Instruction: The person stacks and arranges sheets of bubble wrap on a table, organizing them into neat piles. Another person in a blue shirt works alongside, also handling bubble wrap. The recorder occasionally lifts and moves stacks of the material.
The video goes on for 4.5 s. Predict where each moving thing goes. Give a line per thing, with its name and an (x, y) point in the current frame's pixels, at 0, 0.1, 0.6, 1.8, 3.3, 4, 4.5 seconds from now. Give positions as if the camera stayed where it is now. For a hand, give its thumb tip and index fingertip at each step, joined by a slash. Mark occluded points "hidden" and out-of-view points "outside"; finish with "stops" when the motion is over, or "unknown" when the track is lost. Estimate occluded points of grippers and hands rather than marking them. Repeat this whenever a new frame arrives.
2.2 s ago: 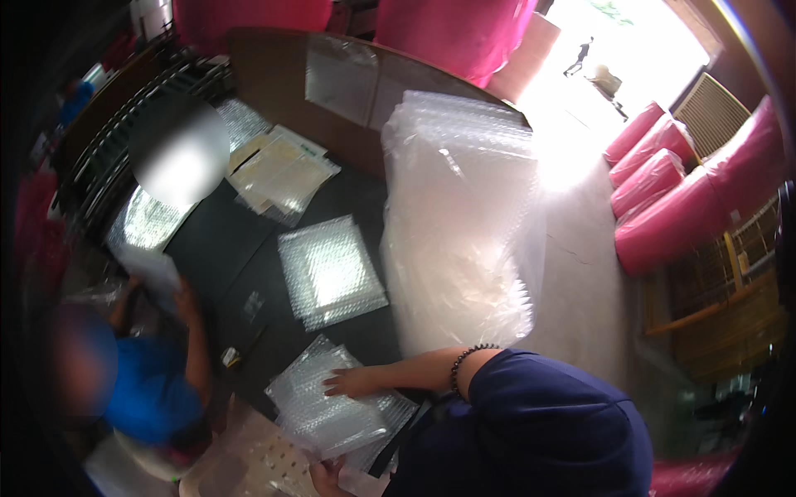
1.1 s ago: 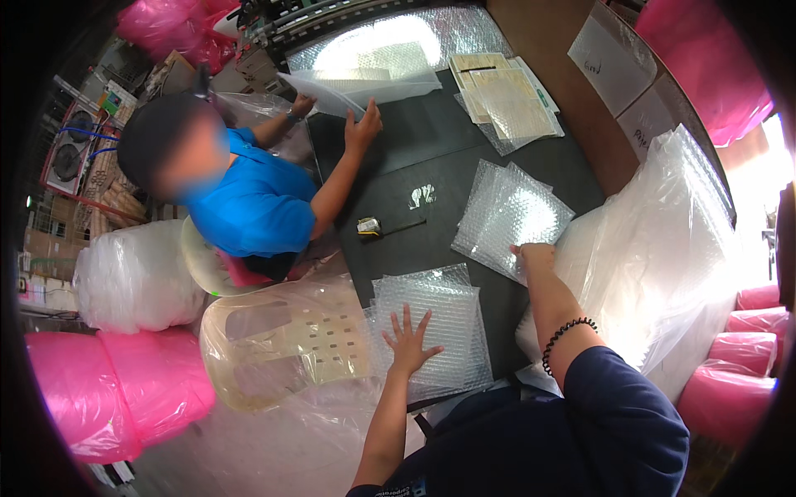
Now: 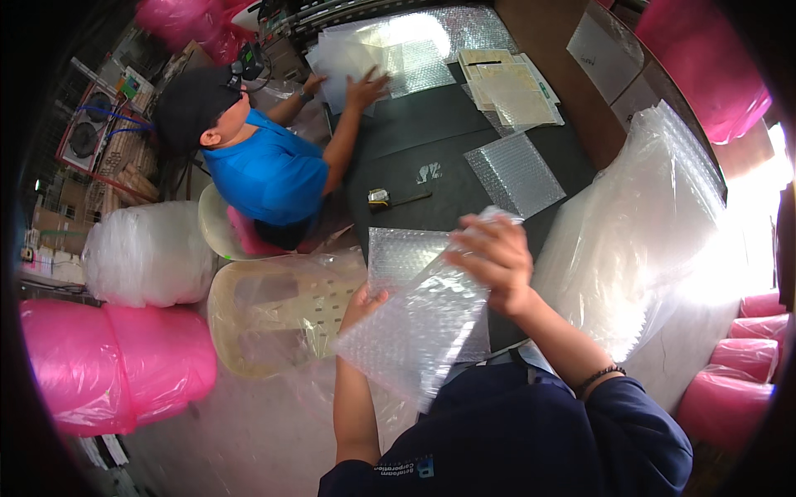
large clear bag of bubble wrap: (628, 236) (628, 236) (628, 236) (628, 236) (603, 248) (660, 251) (627, 227)
stack of bubble wrap sheets: (410, 267) (415, 277) (428, 304) (453, 293) (743, 244) (693, 263) hidden
small bunch of bubble wrap sheets: (423, 317) (406, 303) hidden hidden hidden hidden hidden
left hand: (382, 294)/(391, 281) (366, 290)/(382, 282) (396, 307)/(360, 296) (427, 331)/(419, 312) (621, 292)/(618, 278) (637, 354)/(625, 337) (643, 279)/(633, 250)
right hand: (464, 274)/(449, 261) (476, 270)/(460, 264) (474, 289)/(487, 282) (489, 308)/(491, 275) (718, 303)/(729, 287) (672, 266)/(686, 220) (677, 256)/(698, 197)

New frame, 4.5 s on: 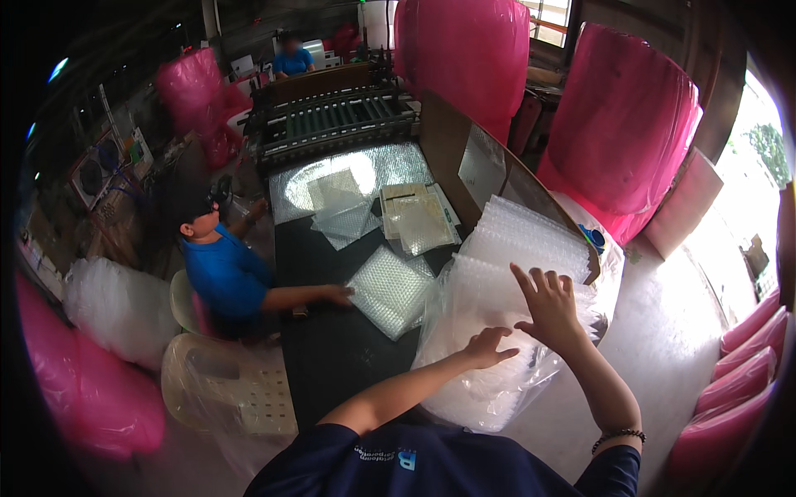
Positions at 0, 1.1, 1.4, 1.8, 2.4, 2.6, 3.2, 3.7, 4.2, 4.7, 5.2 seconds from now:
large clear bag of bubble wrap: (498, 317) (509, 309) (499, 307) (504, 305) (512, 307) (524, 308) (519, 300) (520, 311) stops
left hand: (515, 359)/(508, 336) (510, 273)/(505, 253) (480, 228)/(487, 238) (490, 213)/(501, 216) (477, 231)/(477, 232) (462, 312)/(438, 294) (505, 330)/(493, 294) (500, 458)/(484, 453) (301, 415)/(303, 406) (333, 454)/(328, 451) (332, 452)/(331, 451)
right hand: (520, 327)/(518, 268) (606, 283)/(615, 262) (574, 338)/(570, 331) (558, 345)/(561, 332) (591, 334)/(595, 330) (621, 322)/(625, 318) (608, 312)/(613, 308) (587, 327)/(611, 324) (355, 305)/(363, 282) (423, 254)/(438, 263) (430, 238)/(432, 238)

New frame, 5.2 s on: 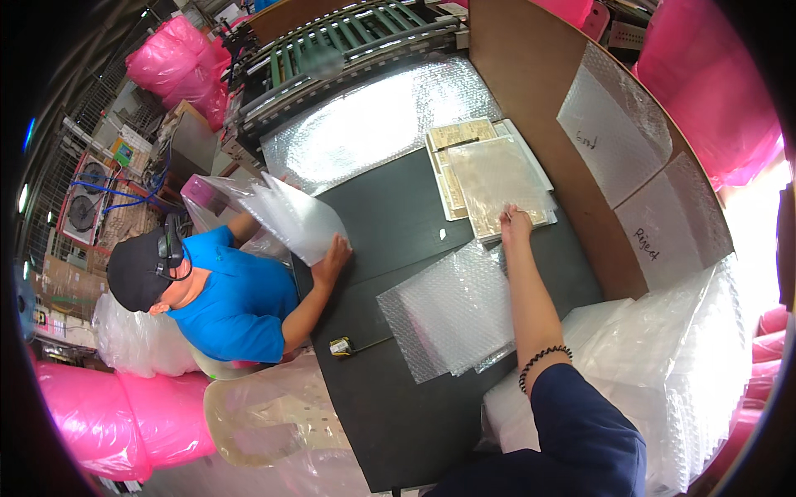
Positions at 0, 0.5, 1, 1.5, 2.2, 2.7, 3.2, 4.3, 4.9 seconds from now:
stack of bubble wrap sheets: (454, 311) (454, 311) (454, 311) (434, 336) (389, 483) (413, 452) (370, 476) (415, 437) (426, 413)
single bubble wrap sheet: (498, 184) (434, 318) (416, 327) (411, 325) hidden hidden hidden hidden hidden
left hand: (397, 480)/(395, 477) (388, 479)/(388, 476) (388, 481)/(385, 478) (409, 375)/(387, 356) (430, 472)/(420, 462) (413, 478)/(406, 470) (339, 491)/(332, 480) (384, 490)/(367, 474) (383, 482)/(361, 472)
right hand: (508, 208)/(511, 207) (439, 361)/(450, 361) (478, 259)/(519, 247) (472, 308)/(497, 301) (424, 448)/(414, 431) (449, 430)/(425, 403) (420, 437)/(415, 431) (461, 342)/(455, 339) (389, 419)/(372, 395)

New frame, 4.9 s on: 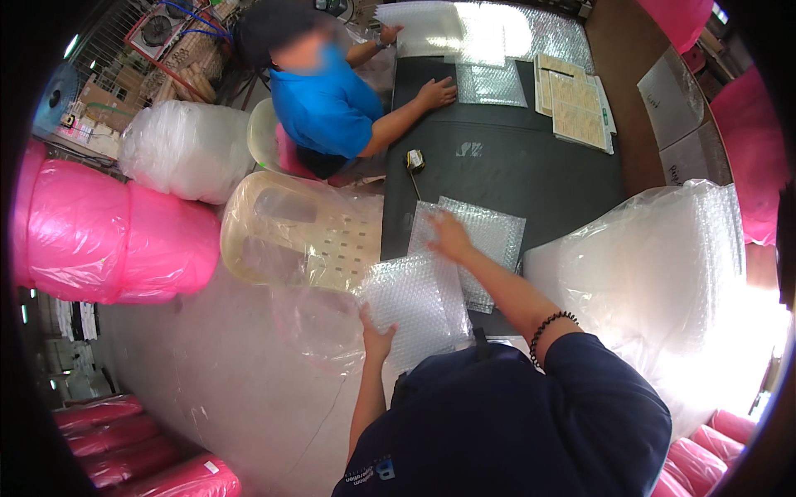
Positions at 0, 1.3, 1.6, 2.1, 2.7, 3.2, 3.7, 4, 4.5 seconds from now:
stack of bubble wrap sheets: (466, 255) (428, 297) (431, 295) (422, 302) (421, 283) (434, 280) (435, 289) (437, 288) (439, 282)
left hand: (393, 322)/(373, 306) (401, 326)/(390, 307) (381, 310)/(388, 308) (395, 330)/(388, 324) (409, 328)/(376, 307) (389, 305)/(392, 309) (402, 318)/(395, 319) (403, 314)/(395, 312) (371, 271)/(393, 256)
right hand: (431, 248)/(427, 216) (515, 218)/(516, 217) (460, 197)/(448, 186) (423, 220)/(423, 188) (434, 225)/(428, 214) (467, 303)/(465, 302) (498, 212)/(502, 186) (498, 213)/(501, 197) (473, 246)/(462, 228)

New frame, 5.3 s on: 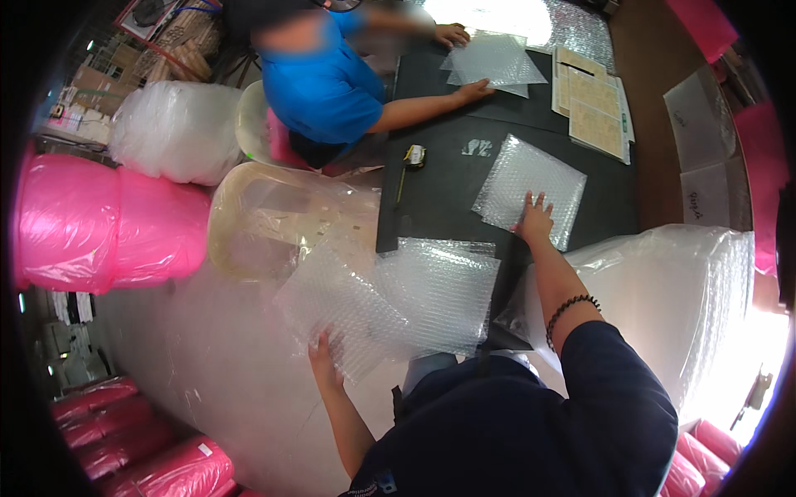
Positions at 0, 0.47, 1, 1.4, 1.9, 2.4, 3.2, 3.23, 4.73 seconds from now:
stack of bubble wrap sheets: (435, 296) (435, 296) (435, 296) (438, 273) (438, 299) (440, 294) (449, 306) (449, 306) (442, 288)
small pile of bubble wrap sheets: (531, 190) (530, 195) (531, 196) (532, 196) (532, 196) (529, 191) (479, 207) (471, 241) hidden
left hand: (326, 333)/(317, 325) (328, 344)/(306, 335) (355, 345)/(325, 328) (385, 303)/(375, 273) (393, 298)/(358, 293) (408, 297)/(381, 273) (420, 249)/(389, 205) (424, 246)/(392, 194) (418, 294)/(393, 282)
right hand: (513, 225)/(529, 192) (517, 221)/(496, 175) (502, 190)/(493, 175) (450, 318)/(424, 299) (481, 296)/(506, 268) (499, 218)/(532, 200) (526, 209)/(528, 194) (524, 223)/(523, 206) (470, 293)/(477, 280)

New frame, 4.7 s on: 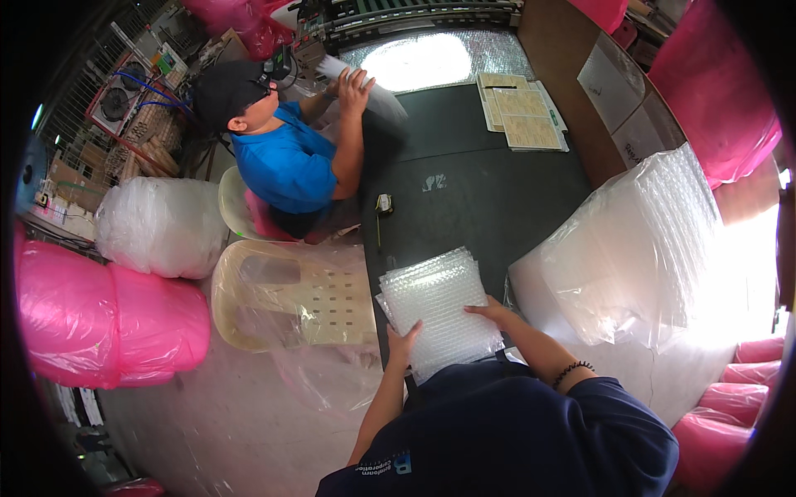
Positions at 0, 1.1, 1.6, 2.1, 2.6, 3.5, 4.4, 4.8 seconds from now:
large clear bag of bubble wrap: (622, 255) (622, 255) (622, 255) (622, 255) (622, 255) (622, 255) (622, 255) (615, 229)
stack of bubble wrap sheets: (438, 313) (460, 281) (459, 281) (457, 280) (463, 288) (454, 280) (688, 281) (679, 311)
left hand: (418, 323)/(393, 321) (425, 313)/(416, 297) (404, 296)/(418, 289) (416, 309)/(424, 294) (417, 318)/(417, 306) (413, 310)/(411, 303) (621, 270)/(623, 236) (625, 276)/(633, 272)
right hand: (463, 308)/(468, 298) (466, 335)/(448, 307) (462, 329)/(453, 287) (466, 322)/(440, 271) (491, 232)/(473, 242) (506, 220)/(496, 226) (699, 357)/(713, 317) (715, 351)/(739, 326)

